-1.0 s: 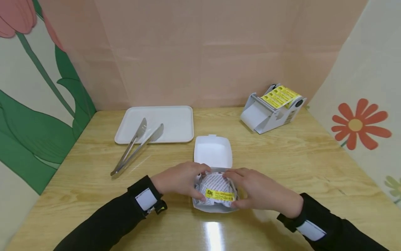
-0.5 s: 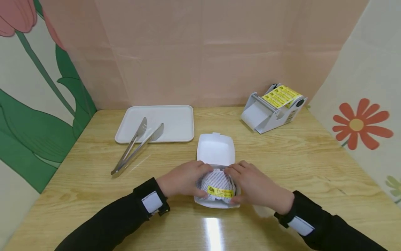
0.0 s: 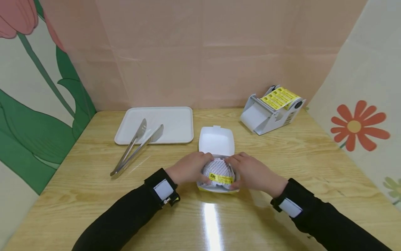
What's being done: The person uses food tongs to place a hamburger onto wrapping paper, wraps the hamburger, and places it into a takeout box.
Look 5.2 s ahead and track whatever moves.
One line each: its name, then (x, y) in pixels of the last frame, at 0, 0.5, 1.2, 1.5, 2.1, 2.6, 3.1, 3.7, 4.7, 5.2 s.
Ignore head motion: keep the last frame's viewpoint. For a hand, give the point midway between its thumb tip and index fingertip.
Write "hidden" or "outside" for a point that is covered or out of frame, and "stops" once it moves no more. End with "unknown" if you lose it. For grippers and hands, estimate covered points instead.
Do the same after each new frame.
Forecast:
yellow and white clamshell takeout box: (217, 158) (218, 155) (217, 156) (217, 155) (217, 155) (217, 155) (217, 152) (218, 150) (221, 158) (221, 158)
left hand: (223, 172) (224, 168) (208, 145) (211, 151) (212, 154) (209, 150) (208, 149) (208, 148) (210, 149) (213, 154)
right hand: (238, 175) (238, 171) (246, 143) (240, 146) (241, 147) (239, 151) (243, 147) (246, 146) (249, 149) (249, 151)

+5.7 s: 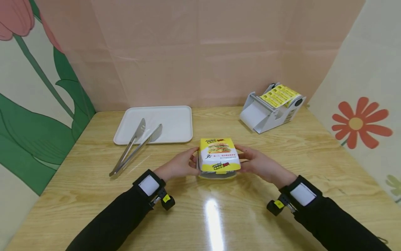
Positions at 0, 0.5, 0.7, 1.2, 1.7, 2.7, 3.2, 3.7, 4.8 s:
right hand: (246, 156) (243, 161) (242, 161) (242, 161) (241, 159) (240, 158) (238, 160) (239, 162) (228, 161)

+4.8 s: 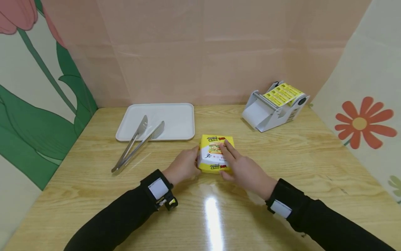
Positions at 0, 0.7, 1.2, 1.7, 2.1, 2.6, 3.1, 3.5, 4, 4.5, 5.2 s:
right hand: (231, 159) (229, 160) (228, 159) (228, 160) (228, 161) (231, 159) (232, 157) (232, 158) (236, 158) (241, 157) unknown

